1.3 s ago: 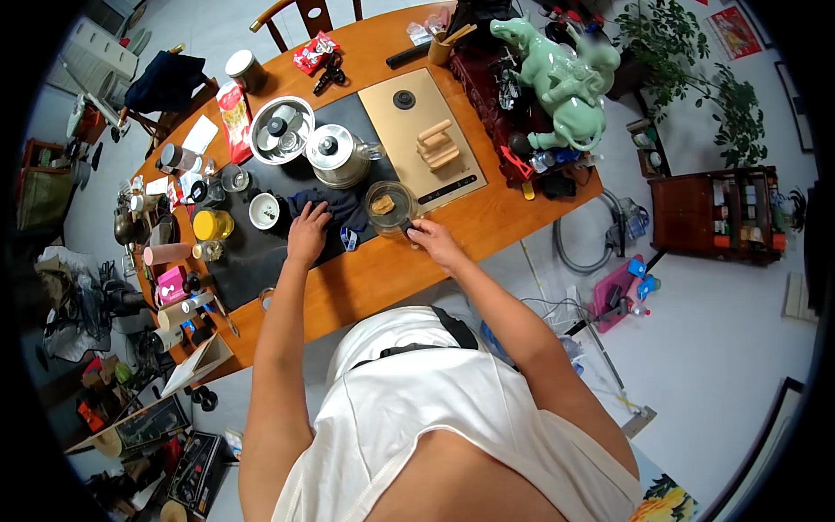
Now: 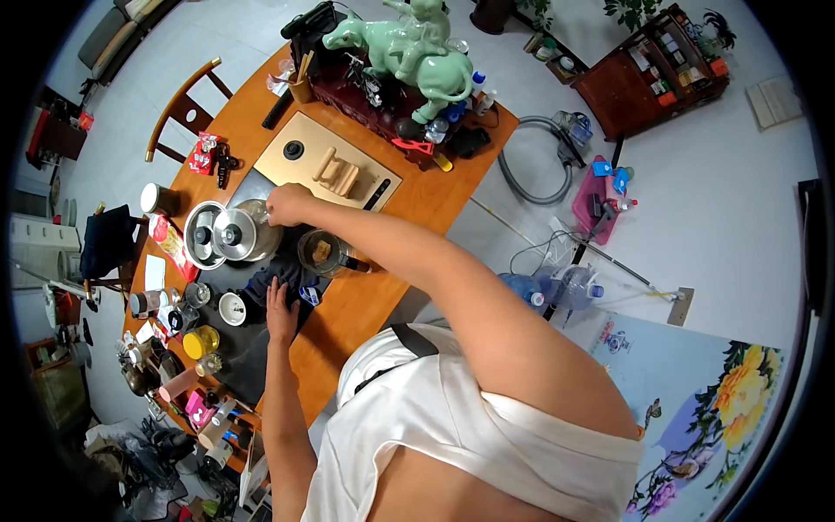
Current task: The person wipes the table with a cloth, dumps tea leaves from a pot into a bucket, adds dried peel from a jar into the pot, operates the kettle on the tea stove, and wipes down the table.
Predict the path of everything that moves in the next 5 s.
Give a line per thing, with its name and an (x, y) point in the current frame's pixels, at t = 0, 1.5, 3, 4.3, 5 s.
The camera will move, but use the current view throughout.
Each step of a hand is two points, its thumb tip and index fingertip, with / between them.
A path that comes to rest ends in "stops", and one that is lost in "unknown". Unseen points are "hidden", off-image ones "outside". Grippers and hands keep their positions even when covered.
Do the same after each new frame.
glass kettle: (252, 232) (425, 203) (423, 187) stops
steel kettle lid with black knob: (232, 235) (446, 194) (404, 229) (512, 236) hidden
left hand: (295, 304)/(284, 284) (435, 192)/(425, 187) (381, 227)/(387, 228) (529, 222)/(526, 227) (525, 240)/(523, 246)
right hand: (274, 225)/(276, 216) (451, 217)/(454, 216) (540, 309)/(539, 312) (536, 288)/(540, 301) (530, 295)/(530, 298)

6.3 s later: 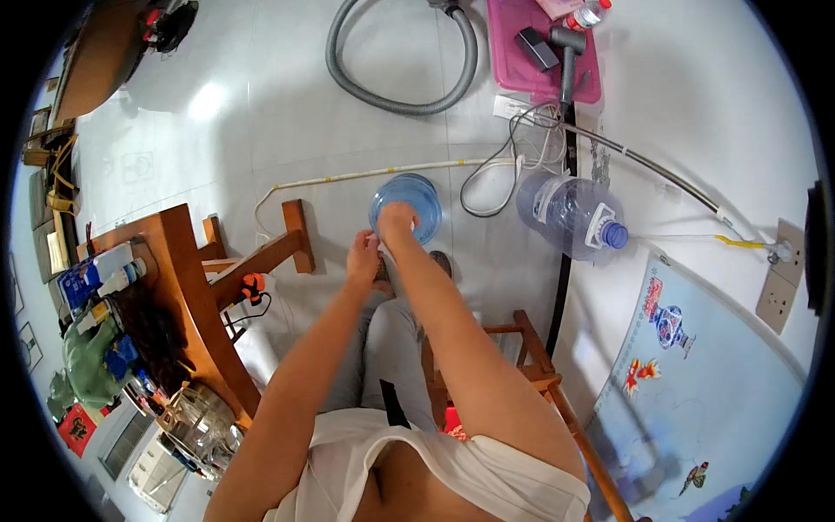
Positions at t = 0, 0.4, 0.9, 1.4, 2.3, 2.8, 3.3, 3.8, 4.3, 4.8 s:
blue water jug: (406, 209) (411, 205) (407, 202) (391, 199) (413, 241) (443, 368) (310, 482) (253, 450) (218, 487) (224, 492)
white jug cap: hidden hidden (385, 209) (356, 200) (373, 250) (360, 396) outside (194, 509) (216, 515) (211, 500)
left hand: (375, 237)/(375, 233) (414, 238)/(417, 207) (384, 220)/(389, 199) (358, 212)/(363, 192) (367, 256)/(383, 241) (369, 405)/(371, 379) outside/(201, 517) outside/(190, 504) outside/(213, 511) (210, 517)/(208, 498)
right hand: (384, 226)/(393, 223) (451, 206)/(453, 204) (418, 241)/(430, 216) (419, 205)/(420, 183) (433, 267)/(433, 250) (494, 378)/(493, 362) (423, 443)/(416, 419) (289, 489)/(271, 472) (245, 487)/(234, 468) (231, 497)/(217, 471)

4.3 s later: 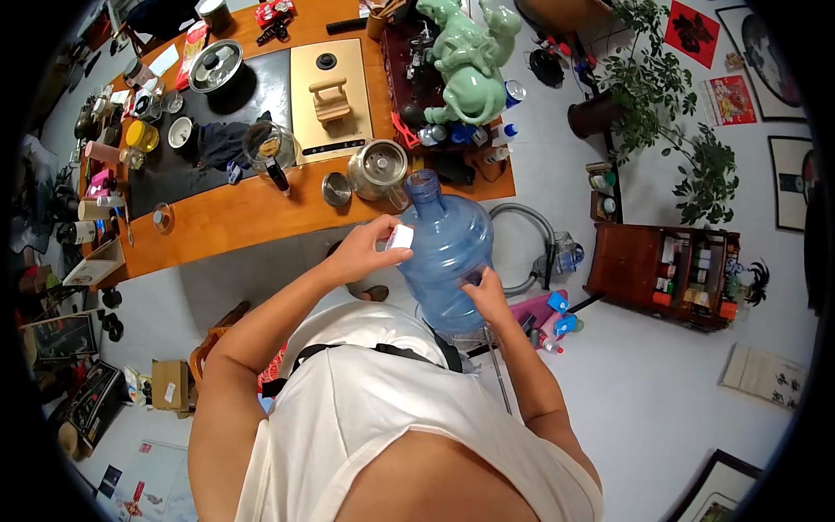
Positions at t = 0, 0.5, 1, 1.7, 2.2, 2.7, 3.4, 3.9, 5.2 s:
blue water jug: (446, 257) (448, 264) (450, 269) (453, 271) (451, 273) (450, 275) (443, 272) (429, 264) (430, 326)
white jug cap: (401, 238) (387, 218) (384, 213) (381, 216) (381, 215) (379, 218) (377, 212) (382, 173) (477, 341)
left hand: (407, 256)/(404, 234) (393, 227)/(396, 220) (387, 218)/(396, 219) (385, 220)/(396, 221) (385, 220)/(395, 221) (382, 222)/(393, 225) (380, 212)/(393, 218) (394, 171)/(383, 176) (467, 344)/(484, 339)
right hand: (457, 282)/(462, 273) (452, 273)/(465, 263) (452, 276)/(467, 271) (453, 280)/(468, 276) (452, 284)/(467, 280) (451, 286)/(466, 283) (446, 284)/(458, 282) (440, 291)/(447, 279) (435, 355)/(442, 351)

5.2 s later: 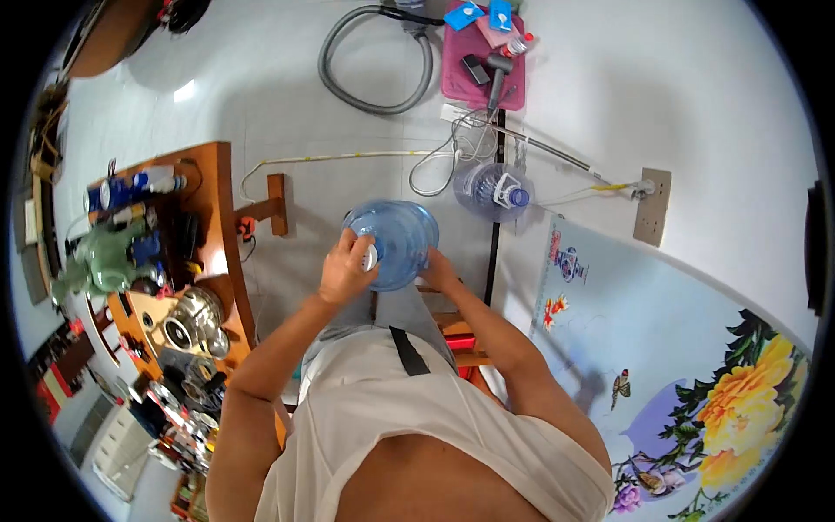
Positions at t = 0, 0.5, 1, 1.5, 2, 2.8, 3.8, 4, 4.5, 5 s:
blue water jug: (393, 241) (404, 224) (434, 239) (463, 235) (469, 235) stops
white jug cap: (369, 257) (435, 228) (467, 250) hidden hidden (490, 245) stops
clear water bottle with white handle: (492, 191) (492, 191) (492, 191) (492, 191) (492, 191) (492, 191) (495, 183) (497, 179) (441, 140) (309, 94)
left hand: (373, 267)/(372, 242) (423, 235)/(440, 222) (456, 248)/(473, 247) (474, 245)/(488, 241) (486, 247)/(497, 244) (405, 248)/(404, 229) (317, 288)/(310, 280) (320, 282)/(314, 272) (313, 271)/(307, 260) (290, 280)/(283, 272)
right hand: (413, 268)/(415, 253) (429, 241)/(421, 242) (447, 259)/(443, 251) (487, 261)/(480, 246) (483, 254)/(478, 254) (437, 276)/(433, 276) (493, 190)/(496, 191) (518, 177)/(517, 177) (466, 101)/(458, 100) (309, 72)/(318, 48)

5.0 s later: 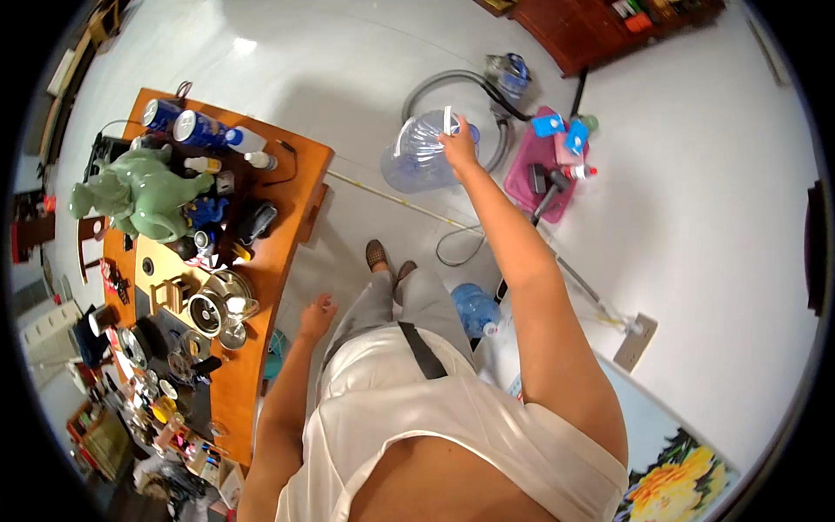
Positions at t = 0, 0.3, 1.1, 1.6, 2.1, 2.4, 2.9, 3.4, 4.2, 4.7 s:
steel kettle lid with black knob: (232, 334) (232, 334) (232, 334) (232, 334) (232, 334) (231, 335) (233, 368) (235, 380) (202, 319) (203, 318)
clear water bottle with white handle: (427, 151) (370, 114) (305, 108) (305, 116) hidden hidden hidden hidden hidden hidden
left hand: (335, 305)/(328, 294) (321, 322)/(315, 317) (368, 330)/(362, 331) (366, 329)/(361, 331) (292, 345)/(290, 346) (228, 345)/(229, 351) (226, 380)/(223, 375) (220, 390)/(214, 383) (217, 378)/(218, 370) (217, 370)/(219, 362)
right hand: (441, 136)/(457, 117) (376, 92)/(378, 88) (322, 108)/(317, 111) (336, 127)/(328, 119) (398, 210)/(396, 205) (328, 302)/(323, 294) (230, 368)/(233, 364) (216, 375)/(225, 382) (197, 327)/(190, 320) (200, 330)/(192, 320)

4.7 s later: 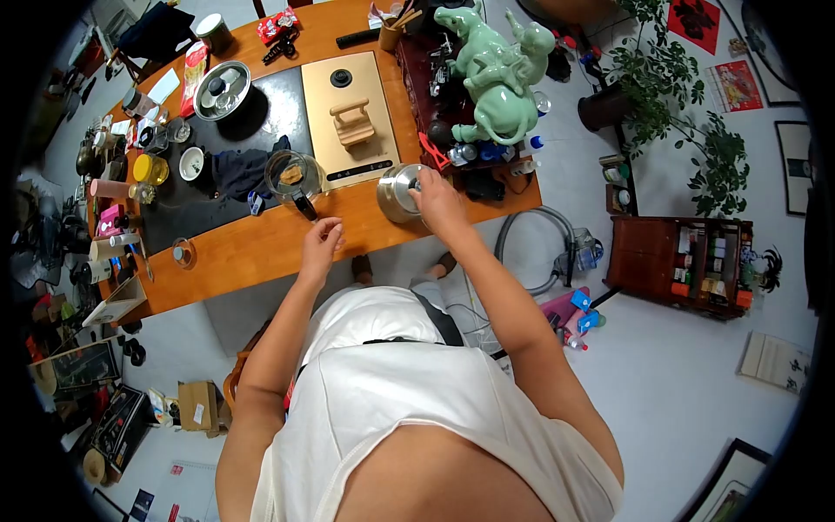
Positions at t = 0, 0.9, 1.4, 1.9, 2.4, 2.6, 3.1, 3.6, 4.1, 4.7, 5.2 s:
glass kettle: (402, 193) (405, 196) (395, 154) (341, 56) (341, 65) stops
steel kettle lid with black knob: (414, 188) (412, 188) (421, 138) (343, 31) (340, 44) stops
glass teapot with black handle: (292, 176) (292, 176) (292, 176) (290, 177) (291, 178) (291, 177) (288, 168) (263, 111) stops
left hand: (340, 225)/(342, 221) (348, 208)/(352, 205) (301, 246)/(302, 242) (308, 214)/(303, 210) (308, 209)/(305, 207) (309, 206)/(310, 205) (305, 189)/(307, 195) (274, 131)/(275, 138) (267, 133)/(260, 136) (251, 201)/(240, 194) (255, 246)/(241, 230)
right hand: (411, 192)/(422, 181) (425, 217)/(425, 233) (436, 179)/(432, 202) (365, 55)/(371, 74) (357, 61)/(366, 77) (356, 64)/(363, 79) (355, 69)/(363, 84) (357, 65)/(362, 80) (368, 61)/(370, 61) (394, 177)/(392, 155) (395, 184)/(392, 161)

